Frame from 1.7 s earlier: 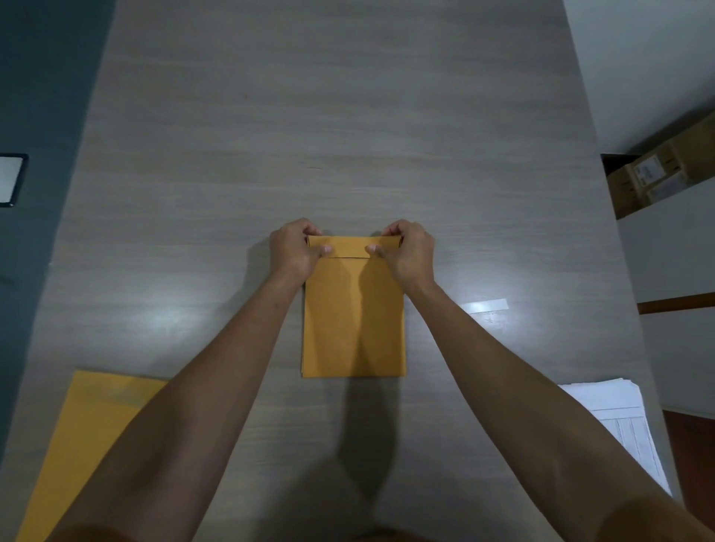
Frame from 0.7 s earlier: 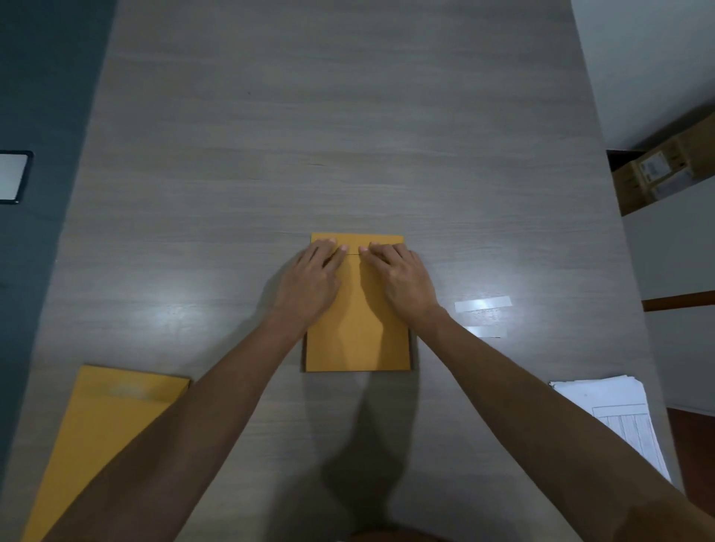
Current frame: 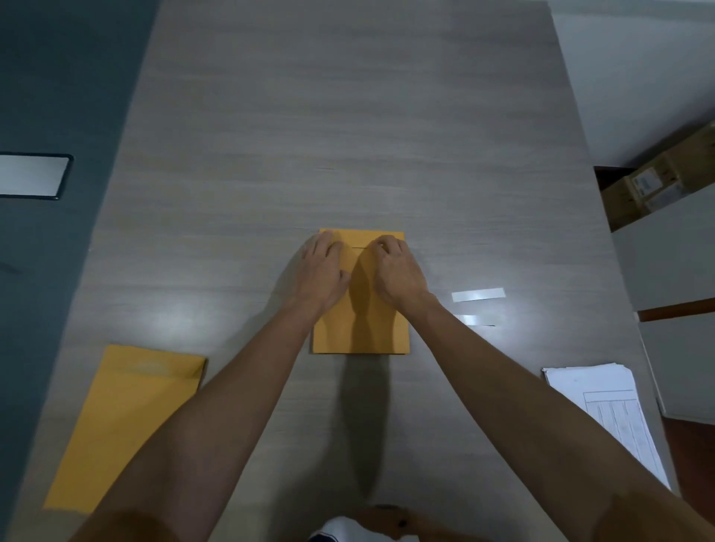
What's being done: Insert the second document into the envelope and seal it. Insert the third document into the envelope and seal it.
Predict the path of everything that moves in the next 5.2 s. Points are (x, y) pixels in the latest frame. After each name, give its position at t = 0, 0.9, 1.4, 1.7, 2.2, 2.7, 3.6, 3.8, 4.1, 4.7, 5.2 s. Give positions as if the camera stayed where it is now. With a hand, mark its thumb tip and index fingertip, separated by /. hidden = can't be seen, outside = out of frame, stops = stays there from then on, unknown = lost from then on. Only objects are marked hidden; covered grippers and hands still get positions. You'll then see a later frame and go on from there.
yellow envelope: (125, 425) (116, 458) (233, 481) (277, 494) (337, 492) outside outside stops
white document with printed table: (612, 422) (612, 422) (612, 422) (612, 422) (612, 422) (612, 422) (580, 428) stops
white adhesive backing strip: hidden hidden hidden hidden (422, 453) (449, 485) (496, 475) stops
left hand: (343, 271)/(338, 242) (196, 403)/(171, 391) (291, 459)/(282, 430) (319, 475)/(322, 448) (363, 480)/(363, 459) (427, 435)/(422, 423) (595, 419)/(579, 376) (597, 423)/(597, 385) (598, 416)/(596, 375) (602, 406)/(595, 371) (605, 404)/(596, 369)
right hand: (381, 265)/(374, 245) (319, 378)/(316, 358) (317, 428)/(332, 395) (334, 451)/(348, 413) (412, 447)/(419, 415) (467, 438)/(481, 410) (616, 493)/(649, 476) (617, 493)/(650, 476) (621, 490)/(654, 472) stops

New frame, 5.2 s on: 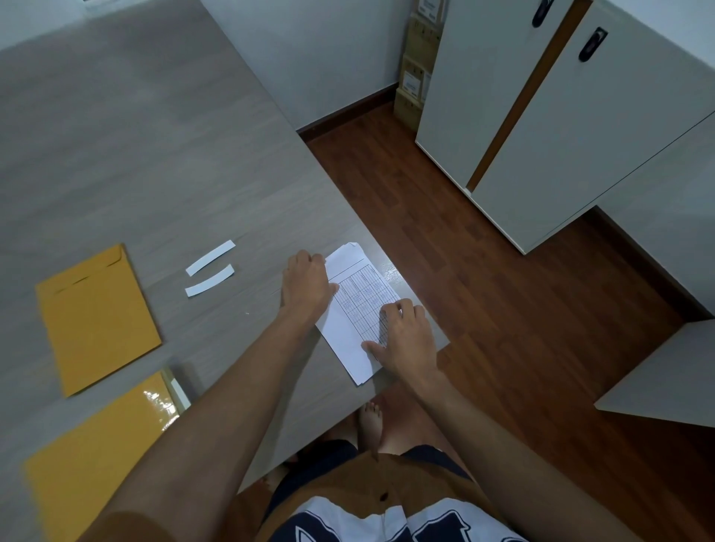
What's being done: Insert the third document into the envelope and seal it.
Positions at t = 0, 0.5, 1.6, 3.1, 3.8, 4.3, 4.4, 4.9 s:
left hand: (336, 281)/(319, 259) (338, 284)/(329, 267) (345, 283)/(337, 241) (332, 289)/(326, 274) (337, 288)/(329, 262) (340, 286)/(328, 253) (340, 287)/(329, 261) (320, 292)/(317, 276)
right hand: (361, 336)/(385, 306) (362, 339)/(384, 311) (363, 340)/(384, 314) (363, 341)/(383, 316) (365, 338)/(384, 313) (366, 338)/(384, 313) (366, 338)/(384, 313) (372, 318)/(403, 284)

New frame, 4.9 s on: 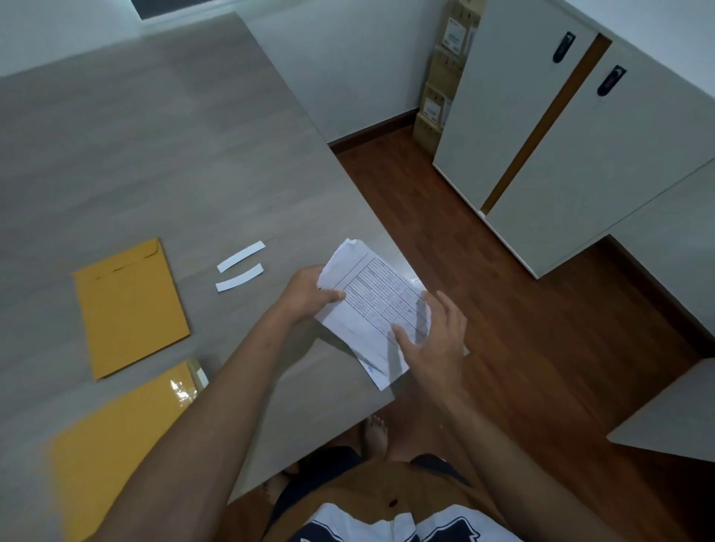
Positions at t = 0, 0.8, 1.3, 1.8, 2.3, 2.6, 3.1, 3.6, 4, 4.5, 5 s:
white document with printed table: (374, 304) (140, 385) (113, 412) (130, 420) (151, 395) (234, 360) (241, 382) (204, 403) (210, 397) (213, 394) hidden
left hand: (343, 296)/(341, 281) (90, 421)/(98, 388) (74, 454)/(62, 431) (106, 460)/(87, 438) (111, 438)/(102, 419) (186, 413)/(140, 396) (201, 417)/(144, 399) (199, 424)/(136, 391) (183, 475)/(145, 376) (186, 473)/(146, 375) (192, 466)/(155, 373)
right hand: (392, 324)/(425, 293) (164, 388)/(206, 340) (149, 401)/(151, 378) (149, 429)/(160, 395) (166, 399)/(181, 372) (243, 362)/(259, 339) (250, 381)/(260, 356) (212, 397)/(226, 377) (232, 379)/(234, 366) (219, 388)/(223, 390) (200, 401)/(202, 406)

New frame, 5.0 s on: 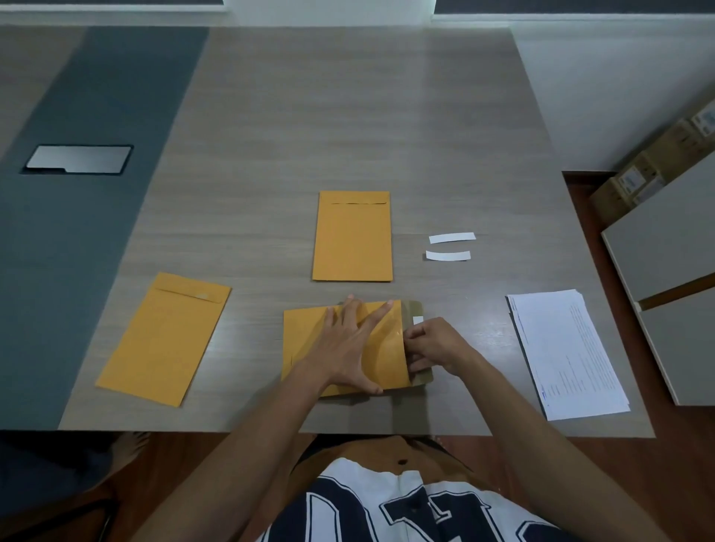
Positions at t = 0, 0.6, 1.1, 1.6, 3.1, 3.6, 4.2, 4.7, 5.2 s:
yellow envelope: (345, 349) (338, 350) (339, 350) (338, 349) (340, 341) (339, 341) (365, 373) (352, 380) (350, 378)
white adhesive backing strip: (418, 322) (410, 341) (409, 341) (412, 340) (448, 223) (454, 224) stops
left hand: (383, 389)/(387, 301) (390, 358)/(395, 307) (391, 357)/(394, 307) (392, 357)/(394, 307) (395, 336)/(370, 284) (397, 337)/(370, 284) (392, 333)/(363, 282) (336, 346)/(351, 321) (348, 339)/(355, 306)
right hand: (402, 341)/(400, 346) (410, 331)/(410, 316) (410, 316)/(411, 315) (419, 314)/(419, 315) (461, 219)/(462, 222) (470, 233)/(470, 233) (410, 340)/(417, 317) (389, 354)/(402, 342) (393, 354)/(393, 333)

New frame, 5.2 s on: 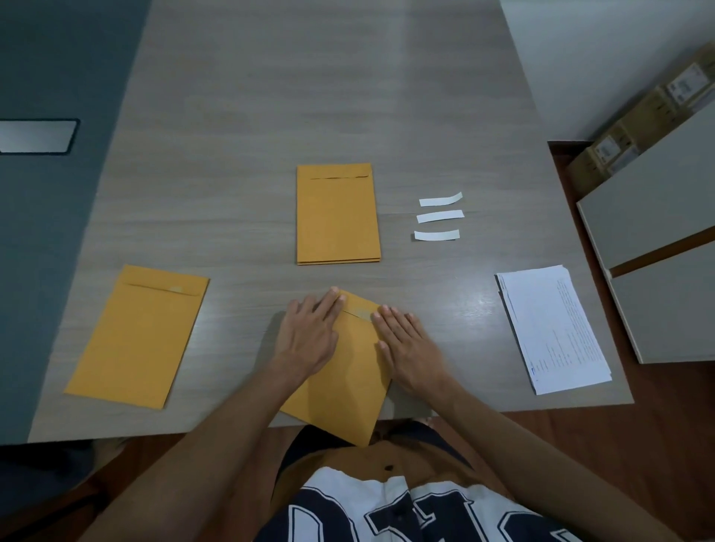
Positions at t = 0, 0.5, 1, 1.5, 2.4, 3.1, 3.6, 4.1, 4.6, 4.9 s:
yellow envelope: (341, 365) (343, 365) (345, 365) (346, 367) (337, 221) (343, 223) (338, 230) (337, 230) stops
left hand: (336, 326)/(342, 291) (369, 337)/(370, 303) (342, 324)/(342, 295) (351, 315)/(339, 290) (306, 175)/(299, 165) (322, 187)/(314, 164) (317, 197)/(317, 182) (344, 214)/(317, 181) (310, 226)/(291, 206) (246, 258)/(215, 246)
right hand: (384, 339)/(382, 316) (397, 340)/(394, 323) (393, 345)/(391, 323) (386, 319)/(397, 311) (358, 169)/(368, 161) (358, 169)/(360, 159) (366, 182)/(360, 179) (352, 196)/(357, 187) (338, 209)/(341, 200) (301, 257)/(306, 244)

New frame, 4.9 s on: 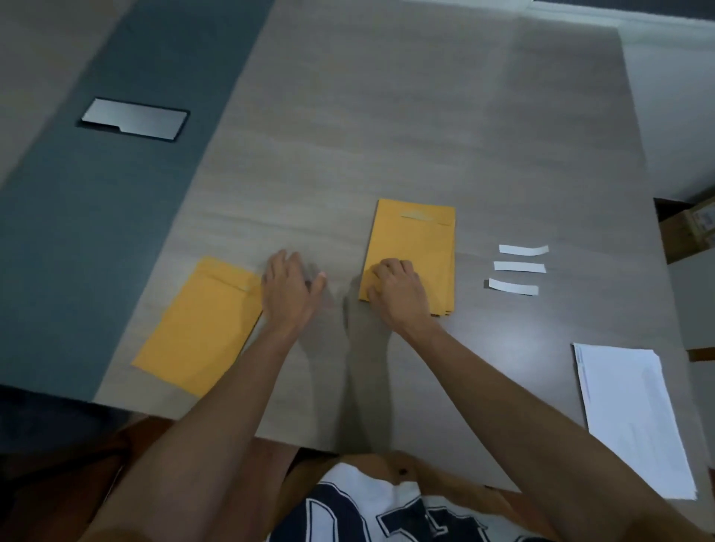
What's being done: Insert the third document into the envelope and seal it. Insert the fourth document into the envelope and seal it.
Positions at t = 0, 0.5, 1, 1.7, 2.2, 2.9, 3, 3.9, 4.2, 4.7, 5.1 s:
yellow envelope: (203, 326) (258, 350) (370, 388) (384, 395) (387, 395) (395, 387) stops
white document with printed text: (631, 418) (631, 418) (631, 418) (631, 418) (631, 418) (631, 418) (631, 418) (600, 406) (601, 407) (605, 394) (587, 371)
left hand: (319, 274)/(291, 255) (292, 366)/(290, 351) (403, 427)/(396, 381) (414, 428)/(410, 377) (420, 433)/(420, 370) (538, 405)/(534, 369) (576, 405)/(569, 366) (622, 386)/(614, 359) (621, 393)/(621, 381) (605, 393)/(608, 369) (593, 378)/(585, 350)
right hand: (372, 284)/(378, 270) (381, 352)/(388, 343) (417, 414)/(441, 395) (470, 412)/(479, 401) (495, 398)/(489, 389) (585, 435)/(580, 419) (614, 443)/(616, 430) (650, 469)/(668, 461) (642, 468)/(662, 460) (668, 459)/outside (667, 423)/(675, 413)

